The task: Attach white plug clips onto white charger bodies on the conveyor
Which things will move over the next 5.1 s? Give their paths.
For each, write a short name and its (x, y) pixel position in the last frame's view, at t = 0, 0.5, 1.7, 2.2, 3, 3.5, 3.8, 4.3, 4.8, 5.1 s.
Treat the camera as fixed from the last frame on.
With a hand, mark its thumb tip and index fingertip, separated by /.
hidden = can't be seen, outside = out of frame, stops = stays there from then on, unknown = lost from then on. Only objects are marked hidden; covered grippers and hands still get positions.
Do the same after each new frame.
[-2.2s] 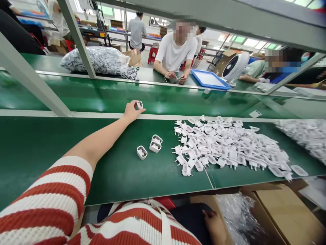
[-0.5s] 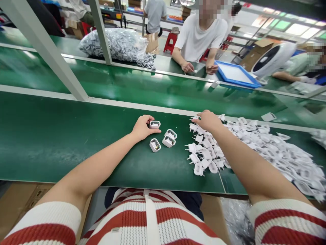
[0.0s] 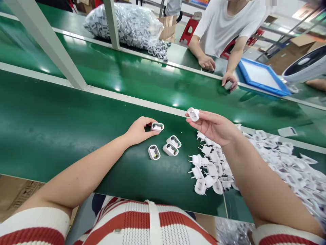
white charger body: (157, 127) (158, 130) (153, 130) (148, 131) (149, 130) (150, 131) (150, 130) (150, 130) (155, 134) (164, 153)
white two-pin plug clip: (194, 114) (178, 120) (165, 127) (152, 129) (153, 129) (152, 129) (152, 130) (153, 129) (160, 132) (173, 152)
left hand: (158, 133)/(158, 125) (159, 135)/(160, 128) (158, 139)/(161, 126) (156, 137)/(153, 131) (155, 136)/(152, 131) (154, 138)/(150, 133) (154, 137)/(150, 133) (154, 137)/(149, 133) (161, 143)/(160, 134) (163, 155)/(175, 150)
right hand: (198, 114)/(190, 113) (177, 121)/(176, 117) (165, 128)/(165, 123) (154, 129)/(151, 127) (157, 128)/(154, 128) (156, 129)/(153, 128) (156, 128)/(153, 128) (155, 129)/(153, 128) (160, 136)/(158, 129) (174, 157)/(171, 147)

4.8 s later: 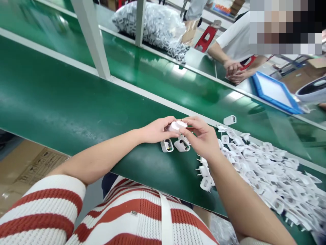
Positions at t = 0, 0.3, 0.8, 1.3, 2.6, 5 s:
white charger body: (174, 127) (189, 141) (187, 144) (187, 145) (187, 147) (158, 113)
white two-pin plug clip: (180, 125) (200, 140) (200, 147) (201, 146) (203, 145) hidden
left hand: (179, 136)/(177, 128) (191, 141)/(197, 141) (192, 146)/(195, 147) (190, 151)/(198, 146) (193, 160)/(202, 148) (160, 119)/(158, 112)
right hand: (180, 129)/(178, 122) (198, 145)/(202, 134) (197, 152)/(209, 142) (197, 151)/(210, 141) (198, 153)/(207, 143) (199, 72)/(196, 71)

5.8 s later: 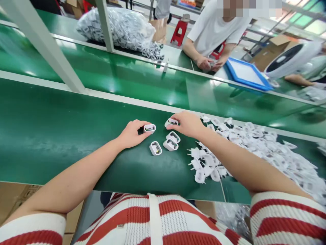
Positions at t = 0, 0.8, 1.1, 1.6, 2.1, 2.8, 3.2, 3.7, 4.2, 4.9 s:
white charger body: (149, 129) (155, 125) (155, 127) (154, 127) (150, 127) (149, 128) (148, 128) (150, 128) (154, 125) (82, 81)
white charger body: (172, 123) (175, 131) stops
white two-pin plug clip: hidden (198, 126) (196, 125) (161, 124) (150, 124) (149, 125) (148, 126) (151, 127) (156, 120) (79, 75)
left hand: (150, 132)/(152, 126) (156, 130)/(156, 124) (156, 131)/(157, 125) (157, 130)/(156, 124) (156, 131)/(154, 128) (156, 130)/(154, 128) (155, 130)/(153, 129) (156, 130)/(154, 126) (156, 127)/(155, 120) (153, 106)/(145, 91)
right hand: (169, 124)/(171, 119) (195, 127)/(194, 121) (196, 123)/(190, 117) (167, 123)/(162, 121) (156, 122)/(153, 122) (156, 122)/(153, 123) (156, 123)/(153, 124) (157, 123)/(152, 123) (181, 122)/(184, 102) (204, 132)/(203, 129)

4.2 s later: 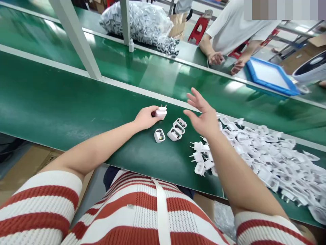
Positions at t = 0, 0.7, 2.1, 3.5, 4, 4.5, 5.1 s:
white charger body: (160, 114) (100, 67) stops
white charger body: (159, 135) (159, 135) (152, 142) (137, 143) (148, 83) (93, 86) (93, 86)
white charger body: (174, 135) (174, 135) (174, 135) (174, 135) (174, 135) (174, 135) (168, 146)
white two-pin plug clip: (162, 109) (98, 61) stops
white two-pin plug clip: hidden (218, 126) (158, 142) (146, 140) (149, 78) (145, 73) (145, 73)
white two-pin plug clip: hidden hidden hidden hidden (209, 150) (201, 142) (187, 144)
left hand: (162, 117)/(162, 110) (161, 95)/(156, 81) (158, 148)/(157, 133) (156, 143)/(157, 139) (153, 86)/(146, 82) (161, 108)/(159, 95) (168, 156)/(174, 139)
right hand: (187, 111)/(192, 92) (210, 127)/(209, 125) (168, 139)/(167, 132) (158, 137)/(152, 136) (205, 150)/(204, 143) (198, 142)/(195, 139) (189, 143)/(188, 141)

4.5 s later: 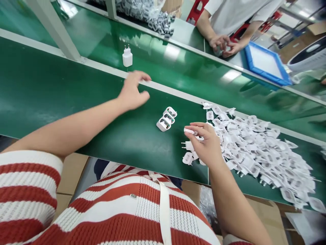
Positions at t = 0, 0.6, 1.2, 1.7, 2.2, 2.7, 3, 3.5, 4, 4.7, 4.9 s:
white charger body: (163, 125) (156, 136) (157, 136) (152, 137) (150, 137) (148, 137) (150, 137) (149, 138) (147, 138) (143, 137) (141, 137)
white two-pin plug clip: (190, 131) (154, 149) (118, 145) (116, 144) (117, 147) (114, 144) (112, 144) (113, 141) (116, 137) stops
left hand: (149, 95)/(147, 80) (155, 147)/(161, 129) (156, 142)/(158, 135) (156, 142)/(157, 137) (156, 141)/(157, 138) (157, 141)/(156, 138) (156, 142)/(156, 139) (155, 141)/(156, 139) (155, 142)/(155, 140) stops
right hand: (186, 132)/(184, 129) (175, 133)/(175, 131) (164, 134)/(163, 127) (160, 135)/(153, 135) (156, 136)/(152, 134) stops

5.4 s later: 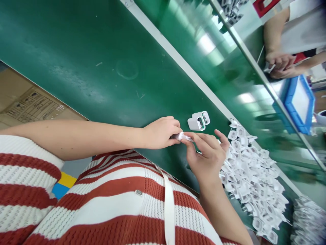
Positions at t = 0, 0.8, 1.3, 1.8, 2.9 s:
white charger body: (178, 137) (212, 34) (235, 28) stops
white charger body: (196, 123) (196, 123) (196, 123) (187, 131) (182, 134)
white two-pin plug clip: (183, 137) (222, 28) (256, 14) (256, 14) hidden
white two-pin plug clip: hidden (213, 152) (237, 154) (221, 155) (192, 136)
left hand: (180, 141)/(178, 139) (202, 45)/(197, 34) (199, 117)/(208, 92) (191, 142)/(189, 128) (184, 139)/(188, 136)
right hand: (187, 138)/(185, 137) (211, 149)/(216, 151) (250, 153)/(230, 146) (229, 155)/(226, 152) (197, 139)/(195, 134)

